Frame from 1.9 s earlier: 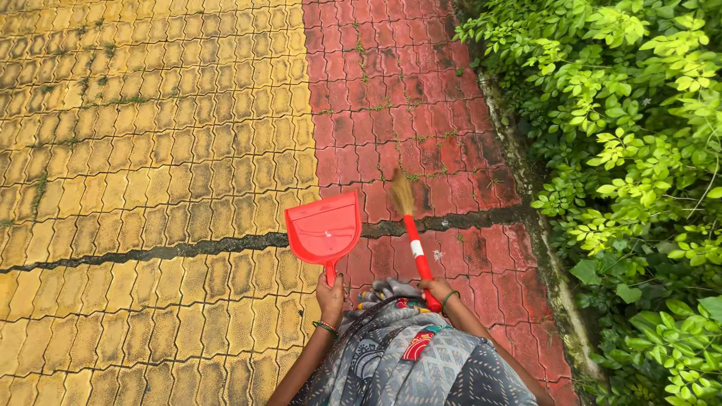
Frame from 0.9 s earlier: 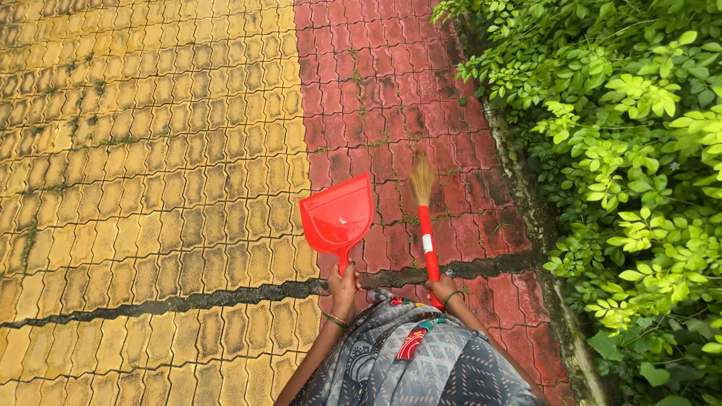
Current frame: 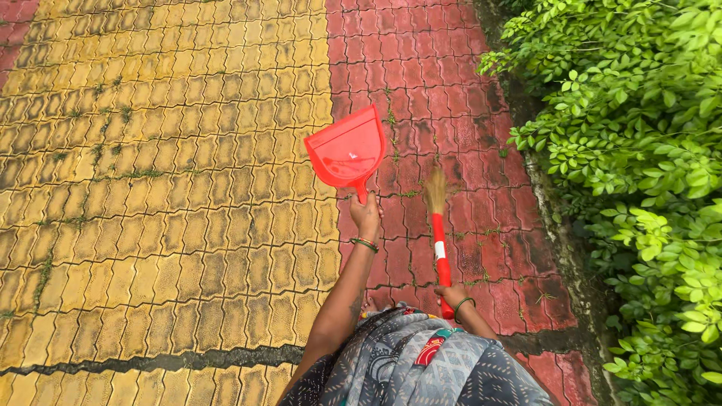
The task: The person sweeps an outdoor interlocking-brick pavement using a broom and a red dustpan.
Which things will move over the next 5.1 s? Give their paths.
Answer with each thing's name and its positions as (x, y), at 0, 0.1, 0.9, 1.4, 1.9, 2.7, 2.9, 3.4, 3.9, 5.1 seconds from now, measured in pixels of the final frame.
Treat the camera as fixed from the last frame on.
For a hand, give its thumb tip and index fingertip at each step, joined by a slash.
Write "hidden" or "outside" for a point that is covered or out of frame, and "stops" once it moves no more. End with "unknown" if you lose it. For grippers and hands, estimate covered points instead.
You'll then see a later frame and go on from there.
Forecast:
red plastic dustpan: (347, 151) (350, 154) (345, 134) (344, 92) (343, 34) (317, 19) outside outside outside outside
grass broom with red handle: (439, 235) (419, 224) (422, 151) (403, 121) (415, 63) (388, 17) outside outside outside outside
left hand: (373, 192)/(368, 193) (373, 191)/(369, 189) (360, 166)/(357, 167) (361, 128)/(357, 128) (354, 67)/(351, 70) (328, 45)/(326, 46) (328, 24)/(325, 26) outside outside outside
right hand: (430, 285)/(434, 288) (415, 272)/(419, 275) (416, 195)/(420, 198) (405, 147)/(407, 151) (404, 95)/(405, 99) (375, 34)/(377, 40) (380, 14)/(382, 20) outside outside outside

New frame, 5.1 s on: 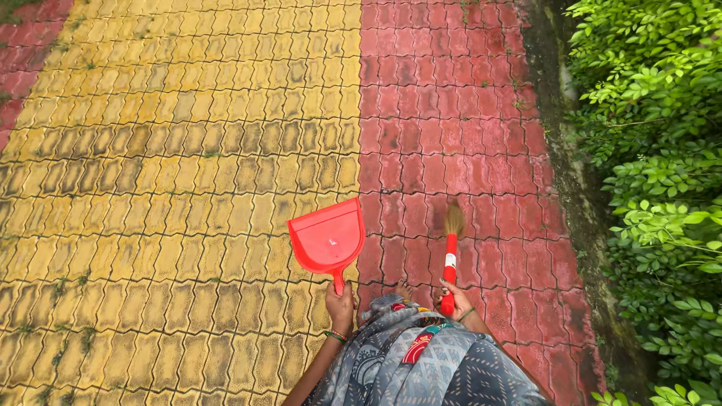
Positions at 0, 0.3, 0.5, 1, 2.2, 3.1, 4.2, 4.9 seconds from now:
red plastic dustpan: (328, 239) (354, 191) (353, 181) (367, 141) (371, 49) outside outside outside
grass broom with red handle: (451, 250) (431, 203) (423, 200) (478, 153) (464, 25) outside outside outside
left hand: (349, 279)/(346, 279) (369, 235)/(366, 238) (370, 223)/(366, 225) (380, 180)/(377, 181) (383, 81)/(380, 84) (403, 20)/(399, 23) outside outside
right hand: (435, 265)/(440, 277) (417, 246)/(420, 247) (408, 228)/(411, 232) (448, 171)/(449, 173) (438, 42)/(440, 44) (456, 2)/(458, 6) outside outside

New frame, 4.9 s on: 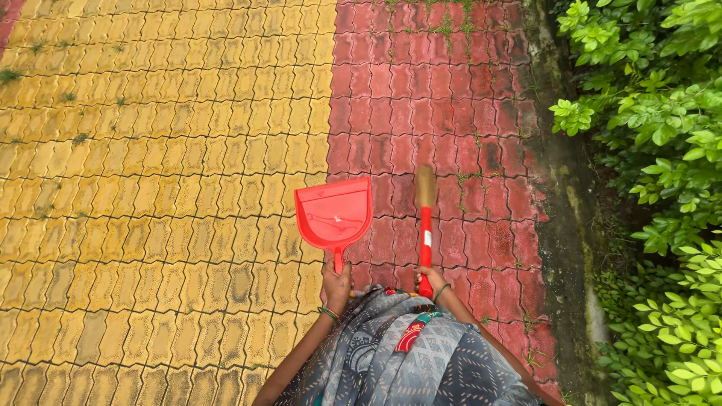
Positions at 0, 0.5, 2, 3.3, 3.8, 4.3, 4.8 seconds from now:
red plastic dustpan: (335, 215) (342, 161) (360, 8) outside outside outside outside
grass broom with red handle: (426, 227) (405, 194) (436, 14) outside outside outside outside
left hand: (348, 261)/(344, 259) (356, 200)/(353, 200) (371, 39)/(368, 42) outside outside outside outside
right hand: (406, 261)/(406, 263) (399, 219)/(399, 225) (423, 36)/(423, 39) outside outside outside outside

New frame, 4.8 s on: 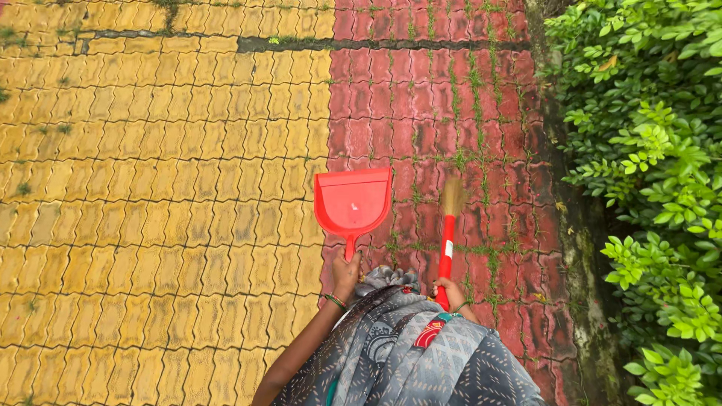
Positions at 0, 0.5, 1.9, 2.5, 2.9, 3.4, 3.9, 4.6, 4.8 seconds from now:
red plastic dustpan: (352, 204) (318, 159) (367, 24) outside outside outside outside outside outside
grass broom with red handle: (449, 236) (358, 173) (446, 27) outside outside outside outside outside outside
left hand: (360, 249)/(357, 246) (332, 198)/(327, 192) (378, 53)/(374, 56) outside outside outside outside outside outside
right hand: (426, 272)/(428, 274) (358, 204)/(358, 205) (427, 42)/(432, 45) outside outside outside outside outside outside

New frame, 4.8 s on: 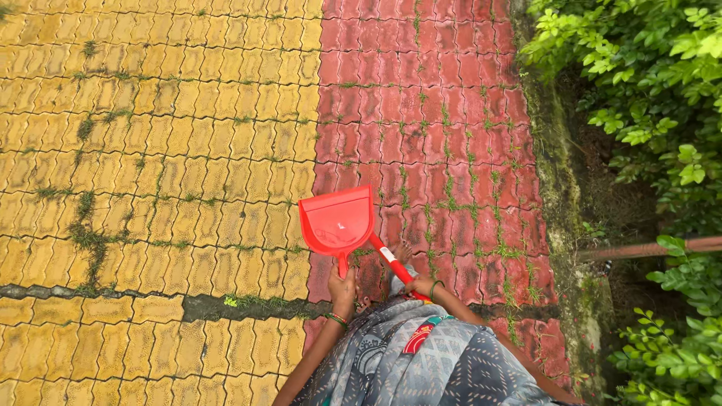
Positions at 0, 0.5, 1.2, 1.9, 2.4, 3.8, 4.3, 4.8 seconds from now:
red plastic dustpan: (337, 222) (339, 158) (350, 89) (348, 13) outside outside outside outside
grass broom with red handle: (380, 246) (463, 158) (404, 96) (418, 5) outside outside outside outside
left hand: (352, 264)/(349, 264) (355, 195)/(351, 198) (366, 120)/(363, 124) (357, 39)/(354, 42) outside outside outside outside
right hand: (387, 286)/(391, 290) (443, 189)/(445, 194) (411, 125)/(415, 131) (408, 37)/(408, 41) outside outside outside outside

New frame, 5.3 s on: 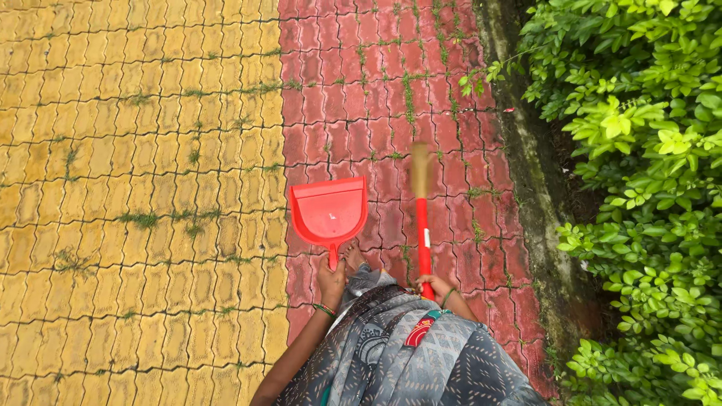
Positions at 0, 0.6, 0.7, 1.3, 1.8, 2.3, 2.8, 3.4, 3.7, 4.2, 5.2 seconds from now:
red plastic dustpan: (329, 213) (283, 144) (287, 139) (314, 60) (321, 35) outside outside outside outside outside outside
grass broom with red handle: (423, 223) (374, 153) (387, 135) (361, 61) (411, 24) outside outside outside outside outside outside
left hand: (344, 257)/(340, 254) (304, 182)/(299, 181) (306, 176)/(301, 175) (331, 91)/(327, 93) (341, 60)/(338, 64) outside outside outside outside outside outside
right hand: (404, 270)/(406, 273) (359, 180)/(361, 182) (364, 161)/(365, 163) (366, 97)/(369, 100) (397, 50)/(400, 52) outside/(383, 4) outside outside outside outside outside

